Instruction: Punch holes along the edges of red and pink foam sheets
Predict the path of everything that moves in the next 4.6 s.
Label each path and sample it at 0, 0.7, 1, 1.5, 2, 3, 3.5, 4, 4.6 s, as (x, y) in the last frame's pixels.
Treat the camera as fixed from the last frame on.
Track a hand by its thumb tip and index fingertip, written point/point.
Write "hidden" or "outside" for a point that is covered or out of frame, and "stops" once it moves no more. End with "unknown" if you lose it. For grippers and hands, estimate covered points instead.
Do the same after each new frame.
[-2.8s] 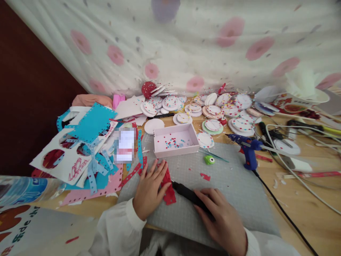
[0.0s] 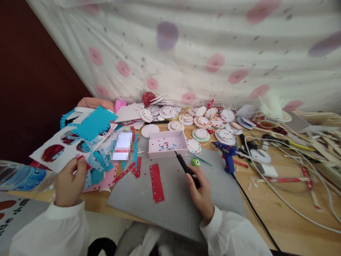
red foam strip with punched holes: (157, 183) (157, 183) (157, 183) (166, 178) (164, 155) (168, 164) (167, 161) (171, 167) (169, 171)
black craft knife: (187, 170) (199, 172) (250, 197) (254, 200) (262, 205) stops
small green hole punch: (196, 163) (196, 163) (196, 163) (196, 163) (196, 163) (178, 159) (177, 158) (177, 156) (173, 166)
thin red foam offcut: (79, 157) (80, 147) (80, 147) (80, 147) (80, 147) (80, 147) (80, 147) (80, 147) hidden
left hand: (84, 162)/(83, 171) (81, 148)/(72, 138) (143, 171)/(145, 164) (155, 168)/(154, 170) (153, 154)/(152, 156) (166, 152)/(164, 154) (165, 155)/(160, 161) (167, 159)/(162, 164) (168, 163)/(165, 166)
right hand: (188, 176)/(185, 168) (198, 180)/(199, 171) (247, 206)/(249, 196) (255, 205)/(255, 198) (199, 172)/(199, 160) (174, 168)/(173, 157) (170, 166)/(177, 156) (170, 165)/(180, 155) (167, 176)/(170, 166)

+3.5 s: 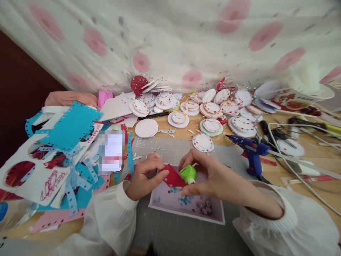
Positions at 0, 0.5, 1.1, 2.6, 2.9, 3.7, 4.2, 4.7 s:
red foam strip with punched holes: (173, 177) (181, 186) (178, 192) (168, 192) (170, 186) stops
small green hole punch: (188, 174) (188, 173) (182, 183) (178, 181) (181, 175) (183, 175) (184, 176) (184, 184)
left hand: (170, 171)/(164, 178) (173, 175)/(166, 183) (175, 181)/(171, 185) (173, 180)/(165, 185) (169, 185)/(171, 180) (174, 180)/(167, 187) (178, 196)/(175, 174) (195, 208)/(180, 186)
right hand: (180, 192)/(188, 171) (180, 192)/(193, 169) (176, 202)/(177, 183) (169, 195)/(171, 184) (172, 185)/(175, 177) (172, 185)/(178, 178) (173, 187)/(181, 181) (185, 192)/(181, 185)

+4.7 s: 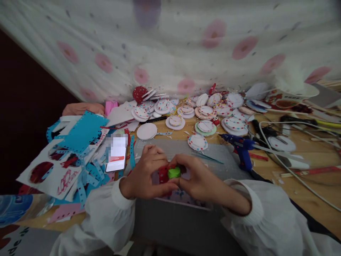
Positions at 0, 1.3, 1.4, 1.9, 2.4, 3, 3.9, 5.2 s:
red foam strip with punched holes: (164, 176) (165, 185) (164, 185) (164, 186) (166, 182) (168, 181) (168, 181) (166, 174)
left hand: (181, 190)/(171, 175) (164, 176)/(154, 192) (164, 176)/(156, 191) (162, 176)/(153, 190) (166, 176)/(159, 189) (168, 178)/(170, 182) (167, 176)/(168, 184) (183, 179)/(174, 179)
right hand: (176, 180)/(172, 174) (177, 184)/(179, 176) (176, 183)/(178, 175) (174, 181)/(178, 174) (173, 181)/(177, 174) (177, 182)/(170, 174) (171, 189)/(170, 180) (177, 176)/(165, 176)

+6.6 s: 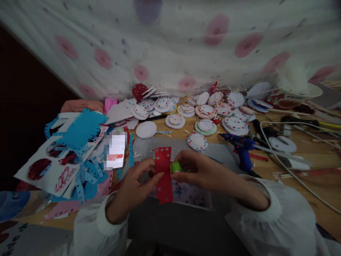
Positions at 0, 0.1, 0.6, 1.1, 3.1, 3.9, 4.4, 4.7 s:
red foam strip with punched holes: (164, 175) (164, 176) (164, 176) (168, 178) (167, 180) stops
small green hole punch: (175, 168) (175, 168) (176, 169) (175, 172) (175, 178) stops
left hand: (161, 173)/(161, 169) (161, 173)/(161, 171) (162, 171)/(164, 167) (166, 175)/(167, 166) (164, 179)/(168, 165) stops
right hand: (172, 176)/(176, 170) (172, 177)/(176, 171) (170, 179)/(173, 175) (168, 183)/(166, 177) (170, 192)/(162, 182) (169, 191)/(163, 183) (169, 190)/(163, 180) (168, 190)/(166, 182)

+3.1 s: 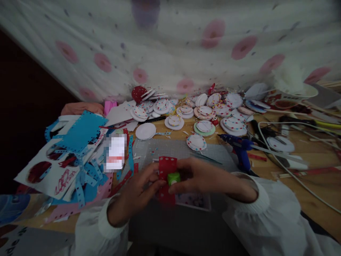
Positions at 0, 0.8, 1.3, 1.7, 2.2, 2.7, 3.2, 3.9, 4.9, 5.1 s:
red foam strip with punched holes: (166, 181) (166, 182) (166, 183) (167, 183) (166, 184) (164, 176) (166, 176) (176, 193) (168, 181) (173, 175)
small green hole punch: (174, 178) (174, 178) (174, 178) (174, 177) (174, 175) (173, 181) (174, 178) (176, 176) (181, 168) (182, 166)
left hand: (163, 181)/(167, 167) (163, 180)/(168, 166) (163, 181)/(167, 167) (164, 180)/(168, 167) (166, 179)/(171, 169) (181, 197)/(177, 182) (177, 192)/(174, 182) (127, 148)/(114, 144) (148, 164)/(150, 159) (174, 169)/(170, 178)
right hand: (169, 193)/(161, 184) (168, 192)/(163, 184) (168, 191)/(162, 181) (167, 191)/(165, 183) (165, 187)/(165, 179) (171, 189)/(159, 184) (172, 187)/(167, 185) (169, 182)/(164, 186) (168, 165)/(163, 168) (177, 160)/(171, 160)

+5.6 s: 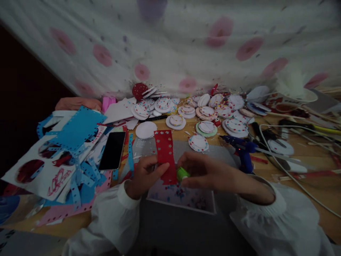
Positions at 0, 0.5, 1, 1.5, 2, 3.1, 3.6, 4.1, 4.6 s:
red foam strip with punched holes: (166, 157) (165, 163) (163, 163) (174, 215) (165, 194) (172, 194) (171, 193) (171, 194) (173, 197)
small green hole punch: (183, 174) (187, 175) (189, 181) (190, 170) (185, 176) (187, 181) (185, 184) (186, 186) (188, 187)
left hand: (169, 163)/(167, 170) (170, 170)/(170, 174) (171, 171)/(171, 177) (179, 186)/(176, 184) (166, 176)/(167, 180) (173, 179)/(178, 177) (174, 177)/(179, 177) (176, 177)/(180, 177) (178, 182)/(187, 175)
right hand: (181, 185)/(181, 174) (182, 179)/(176, 185) (180, 188)/(178, 190) (182, 179)/(181, 180) (185, 186)/(181, 173) (183, 197)/(182, 179) (183, 196)/(176, 177) (181, 202)/(176, 182) (183, 204)/(179, 186)

